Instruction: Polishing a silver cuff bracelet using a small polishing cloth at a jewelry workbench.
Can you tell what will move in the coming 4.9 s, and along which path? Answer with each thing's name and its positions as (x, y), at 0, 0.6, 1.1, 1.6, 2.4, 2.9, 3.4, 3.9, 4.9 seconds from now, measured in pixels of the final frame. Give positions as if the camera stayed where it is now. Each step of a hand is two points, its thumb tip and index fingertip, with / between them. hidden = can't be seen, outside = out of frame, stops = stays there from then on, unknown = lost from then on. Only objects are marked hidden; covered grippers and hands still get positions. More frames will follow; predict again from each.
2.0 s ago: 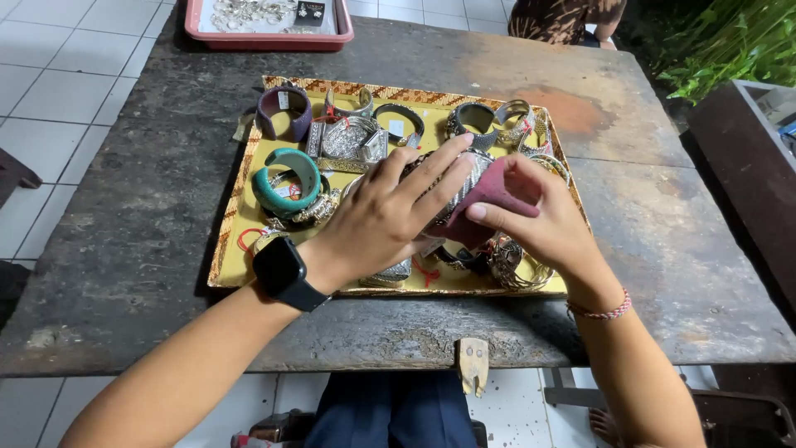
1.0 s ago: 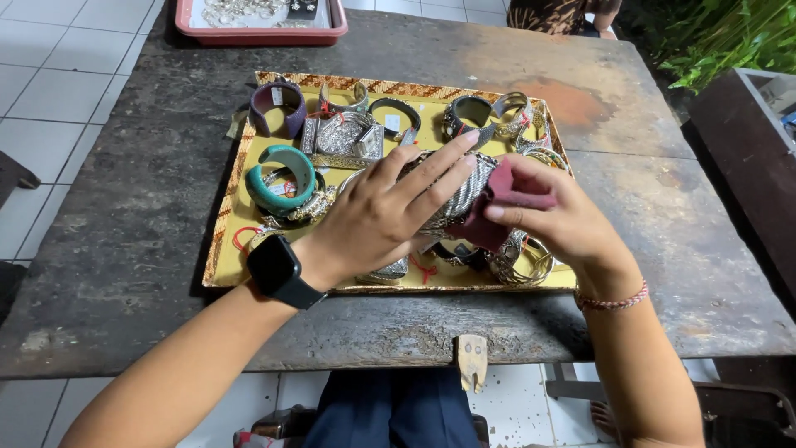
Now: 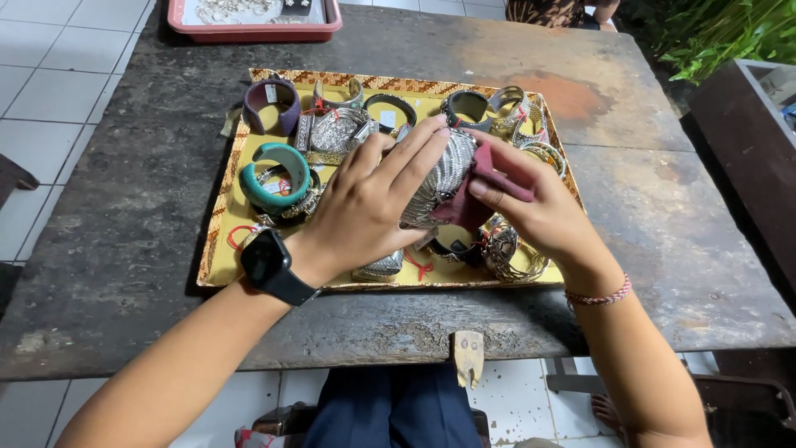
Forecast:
left hand: (430, 238)/(439, 133) (410, 206)/(457, 147) (431, 225)/(425, 124) (452, 242)/(429, 126) (445, 237)/(440, 130) (405, 206)/(450, 142) (409, 209)/(459, 153) (421, 216)/(464, 172) (447, 226)/(421, 121)
right hand: (472, 188)/(466, 133) (456, 199)/(470, 153) (465, 214)/(467, 121) (481, 185)/(470, 131) (482, 192)/(469, 169) (481, 188)/(471, 179) (484, 180)/(487, 196) (480, 179)/(463, 154) (457, 218)/(465, 147)

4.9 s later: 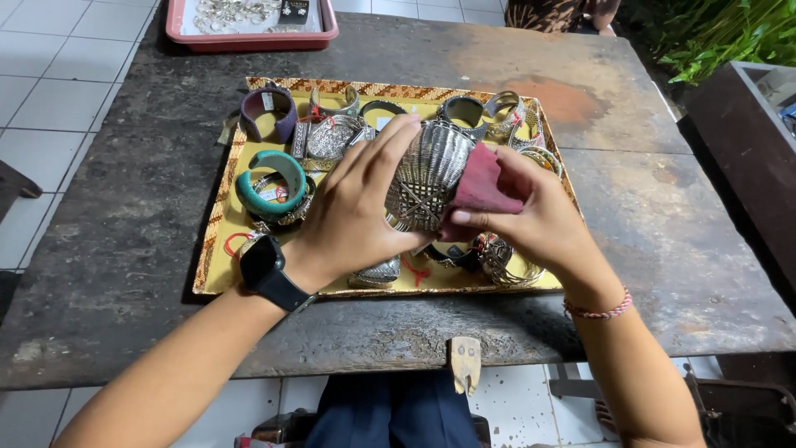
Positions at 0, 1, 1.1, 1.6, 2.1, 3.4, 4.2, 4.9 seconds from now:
woven silver bowl-shaped piece: (429, 175) (428, 178) (424, 174) (436, 184) (417, 161) (438, 171) stops
maroon polishing cloth: (481, 187) (474, 186) (473, 186) (494, 179) (466, 198) (490, 191) (470, 203) (476, 212)
left hand: (444, 230)/(415, 126) (454, 238)/(409, 127) (440, 229)/(401, 124) (457, 248)/(429, 133) (425, 211)/(378, 117) (450, 233)/(416, 121) (439, 218)/(428, 129) (401, 206)/(433, 136)
right hand: (453, 222)/(461, 151) (470, 185)/(462, 146) (456, 209)/(448, 147) (495, 165)/(481, 145) (440, 199)/(450, 192) (488, 179)/(477, 185) (471, 189)/(466, 200) (477, 191)/(480, 211)

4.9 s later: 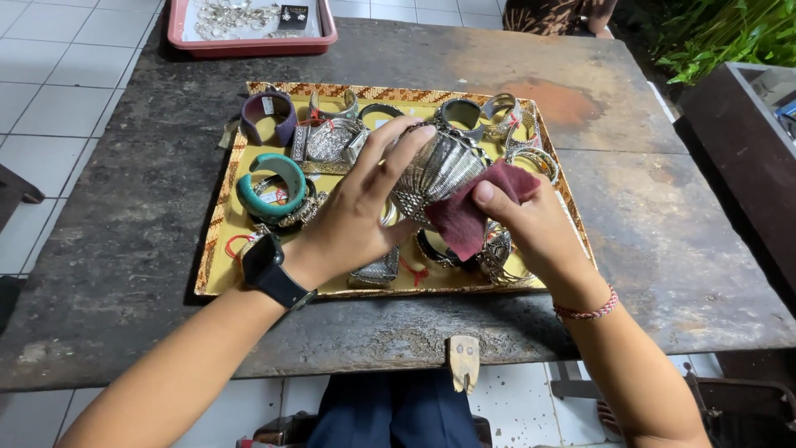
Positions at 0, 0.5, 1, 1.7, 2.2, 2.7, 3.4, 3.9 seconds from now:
woven silver bowl-shaped piece: (438, 172) (433, 161) (427, 157) (424, 169) (422, 175) (421, 174) (425, 176) (426, 197)
maroon polishing cloth: (473, 209) (471, 205) (478, 199) (462, 200) (459, 206) (468, 201) (488, 185) (485, 192)
left hand: (399, 205)/(429, 134) (433, 214)/(414, 120) (442, 222)/(393, 112) (432, 239)/(396, 119) (441, 245)/(393, 128) (431, 237)/(394, 129) (432, 229)/(398, 143) (437, 215)/(432, 173)
right hand: (474, 188)/(477, 208) (474, 194)/(470, 207) (459, 198)/(493, 199) (471, 179)/(468, 200) (468, 185)/(465, 205) (471, 185)/(475, 206) (493, 167)/(477, 169) (484, 178)/(451, 143)

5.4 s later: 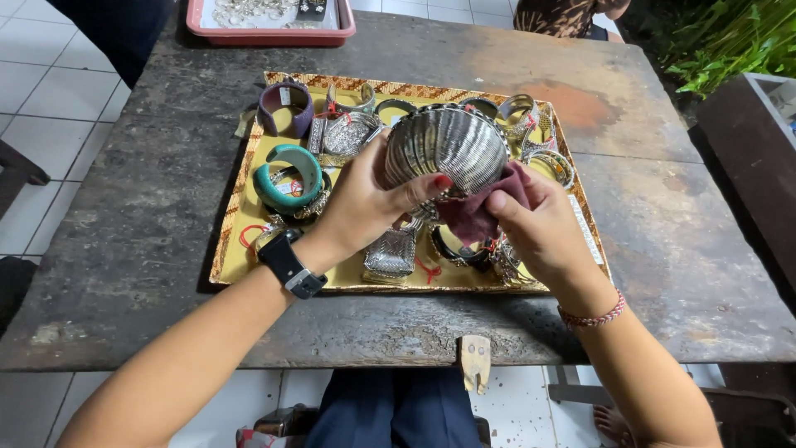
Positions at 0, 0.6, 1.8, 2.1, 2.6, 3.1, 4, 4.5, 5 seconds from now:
woven silver bowl-shaped piece: (444, 152) (440, 163) (434, 167) (433, 165) (429, 123) (421, 171) (424, 176) (425, 167) (426, 163)
maroon polishing cloth: (483, 209) (480, 196) (470, 197) (469, 198) (460, 180) (472, 209) (470, 207) (470, 223) (457, 225)
left hand: (431, 166)/(419, 145) (424, 189)/(392, 148) (420, 187)/(402, 159) (414, 192)/(387, 153) (430, 149)/(397, 90) (429, 207)/(415, 145) (436, 210)/(418, 143) (438, 218)/(410, 118) (430, 203)/(407, 121)
right hand: (488, 190)/(477, 181) (498, 181)/(484, 208) (485, 182)/(472, 204) (483, 182)/(469, 200) (463, 165)/(465, 173) (463, 209)/(484, 210) (467, 189)/(472, 211) (453, 215)/(483, 227) (449, 206)/(506, 216)

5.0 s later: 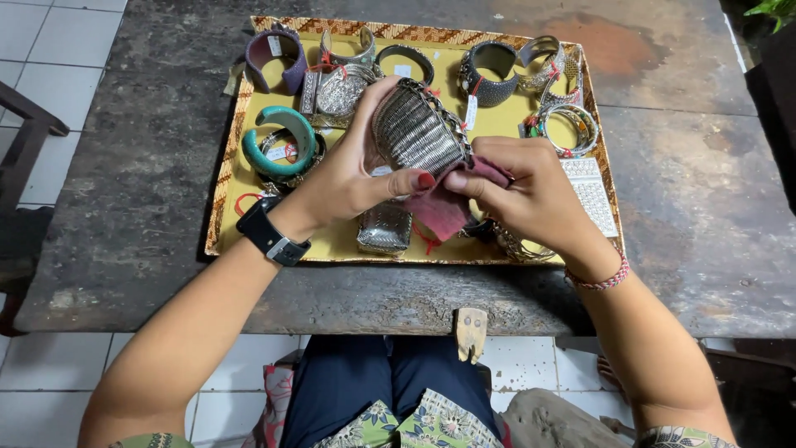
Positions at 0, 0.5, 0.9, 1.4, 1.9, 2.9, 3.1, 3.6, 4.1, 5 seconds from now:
woven silver bowl-shaped piece: (420, 131) (419, 122) (415, 123) (417, 123) (421, 133) (414, 134) (419, 135) (426, 138) (440, 135) (432, 141)
maroon polishing cloth: (453, 199) (455, 191) (467, 190) (467, 198) (460, 192) (446, 180) (451, 194) (447, 202) (457, 184) (452, 190)
left hand: (421, 179)/(402, 79) (427, 173)/(400, 65) (421, 176)/(398, 63) (426, 180)/(399, 66) (426, 185)/(412, 78) (443, 177)/(411, 83) (449, 187)/(399, 80) (422, 174)/(397, 80) (449, 201)/(410, 77) (449, 199)/(412, 81)
right hand: (445, 178)/(506, 190) (441, 177)/(507, 189) (447, 183)/(472, 167) (457, 176)/(471, 164) (451, 173)/(475, 181) (450, 163)/(495, 181) (442, 183)/(474, 165) (439, 193)/(484, 177) (454, 168)/(482, 139) (449, 177)/(450, 108)

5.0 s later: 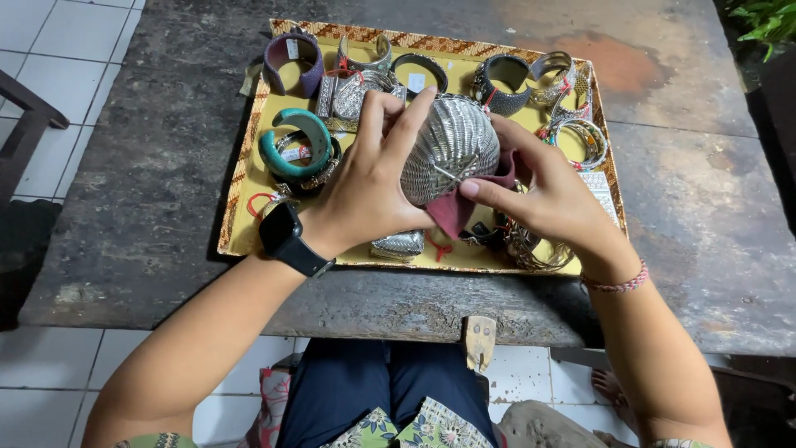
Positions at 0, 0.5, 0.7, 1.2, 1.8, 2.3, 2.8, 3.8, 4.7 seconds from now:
maroon polishing cloth: (465, 199) (476, 224) (476, 212) (520, 148) (540, 137) (462, 189) (461, 195) (481, 200) (474, 193)
left hand: (460, 208)/(432, 90) (462, 207)/(427, 92) (457, 195)/(413, 88) (458, 200)/(418, 87) (459, 205)/(423, 92) (459, 212)/(426, 88) (455, 208)/(438, 94) (459, 221)/(435, 98) (470, 227)/(442, 100)
right hand: (464, 186)/(465, 118) (465, 165)/(471, 112) (502, 192)/(493, 92) (561, 136)/(566, 106) (561, 118)/(580, 82) (460, 180)/(466, 144) (453, 187)/(494, 101) (503, 206)/(483, 106) (472, 182)/(486, 114)

